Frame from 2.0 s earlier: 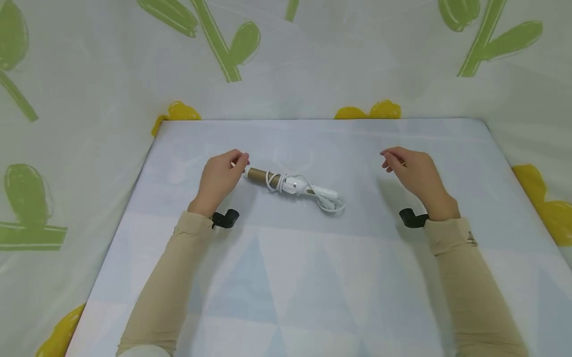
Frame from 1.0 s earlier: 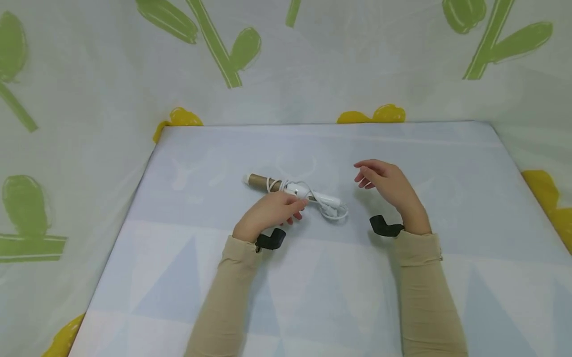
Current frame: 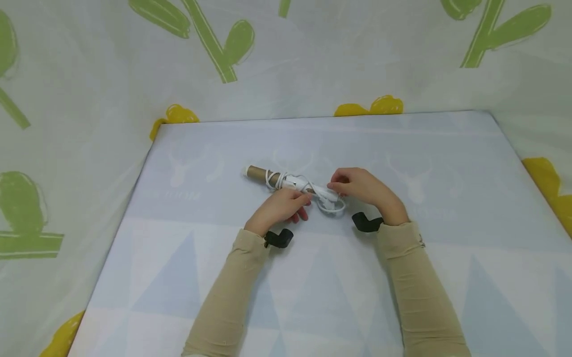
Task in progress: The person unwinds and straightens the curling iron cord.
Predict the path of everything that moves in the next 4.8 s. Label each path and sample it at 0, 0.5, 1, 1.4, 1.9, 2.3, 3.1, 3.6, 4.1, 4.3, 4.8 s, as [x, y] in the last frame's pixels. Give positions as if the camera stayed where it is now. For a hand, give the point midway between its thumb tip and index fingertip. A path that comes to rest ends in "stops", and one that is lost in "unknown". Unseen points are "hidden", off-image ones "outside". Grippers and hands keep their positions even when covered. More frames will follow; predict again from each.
white and gold curling iron with cord: [290, 183] [291, 179] [300, 167] [300, 166] [298, 166] [298, 168] [297, 167] [298, 165] [302, 165] stops
left hand: [309, 202] [310, 199] [309, 190] [307, 189] [306, 187] [305, 186] [299, 180] [296, 174] stops
right hand: [329, 187] [323, 191] [321, 187] [316, 188] [310, 190] [307, 192] [304, 195] [297, 196] [300, 193] stops

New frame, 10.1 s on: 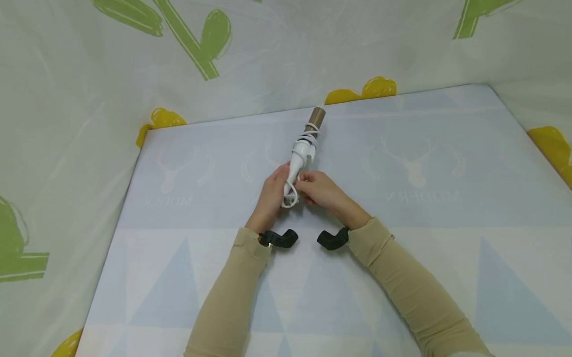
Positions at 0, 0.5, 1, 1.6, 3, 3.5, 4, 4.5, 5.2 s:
white and gold curling iron with cord: [303, 153] [303, 153] [303, 155] [303, 154] [320, 169] [323, 173] [325, 175] [325, 178] [322, 174]
left hand: [288, 163] [288, 162] [291, 162] [291, 164] [300, 178] [304, 180] [305, 182] stops
right hand: [296, 189] [298, 186] [300, 186] [310, 173] [351, 159] [364, 151] [372, 145] [380, 143] [375, 146]

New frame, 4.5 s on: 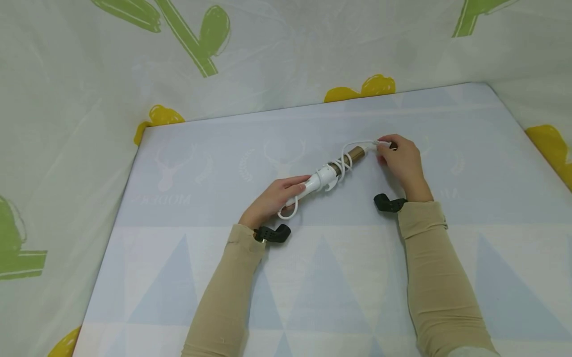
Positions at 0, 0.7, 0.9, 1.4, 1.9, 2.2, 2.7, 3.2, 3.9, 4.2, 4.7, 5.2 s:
white and gold curling iron with cord: [324, 177] [321, 173] [322, 172] [321, 173] [321, 172] [322, 172] [321, 172] [321, 171] [315, 166] stops
left hand: [306, 182] [303, 184] [303, 186] [302, 187] [299, 185] [286, 183] [294, 193] [295, 195] [294, 189] stops
right hand: [379, 141] [374, 144] [373, 144] [369, 146] [370, 150] [375, 150] [373, 149] [374, 149] [389, 156] [389, 153] [372, 154] [342, 162]

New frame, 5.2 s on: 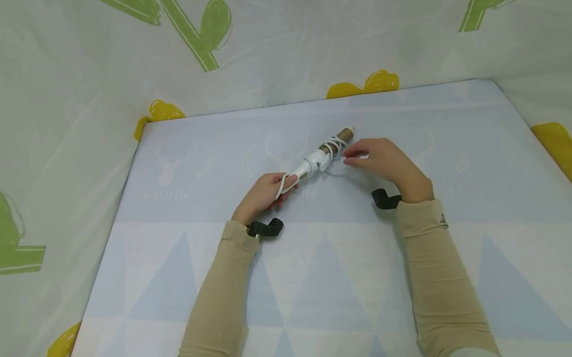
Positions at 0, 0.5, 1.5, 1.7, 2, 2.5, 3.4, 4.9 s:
white and gold curling iron with cord: [316, 161] [314, 158] [322, 171] [323, 173] [322, 169] [317, 165] [317, 164] [313, 159]
right hand: [344, 159] [347, 167] [371, 158] [373, 150] [375, 140] [365, 135] [347, 161] [350, 163]

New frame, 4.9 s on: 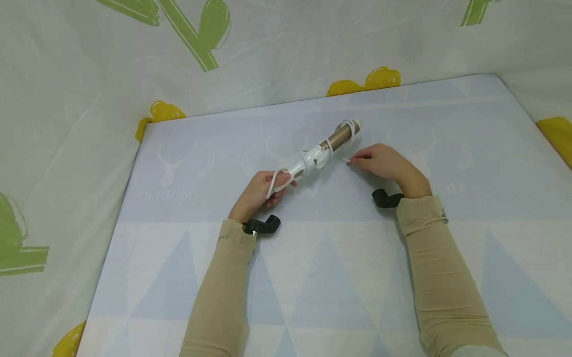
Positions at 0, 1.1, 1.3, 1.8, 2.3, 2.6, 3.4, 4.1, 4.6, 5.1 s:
right hand: [351, 161] [376, 141] [380, 133] [367, 130] [345, 153] [338, 167] [341, 172] [357, 157] [370, 142] [372, 148]

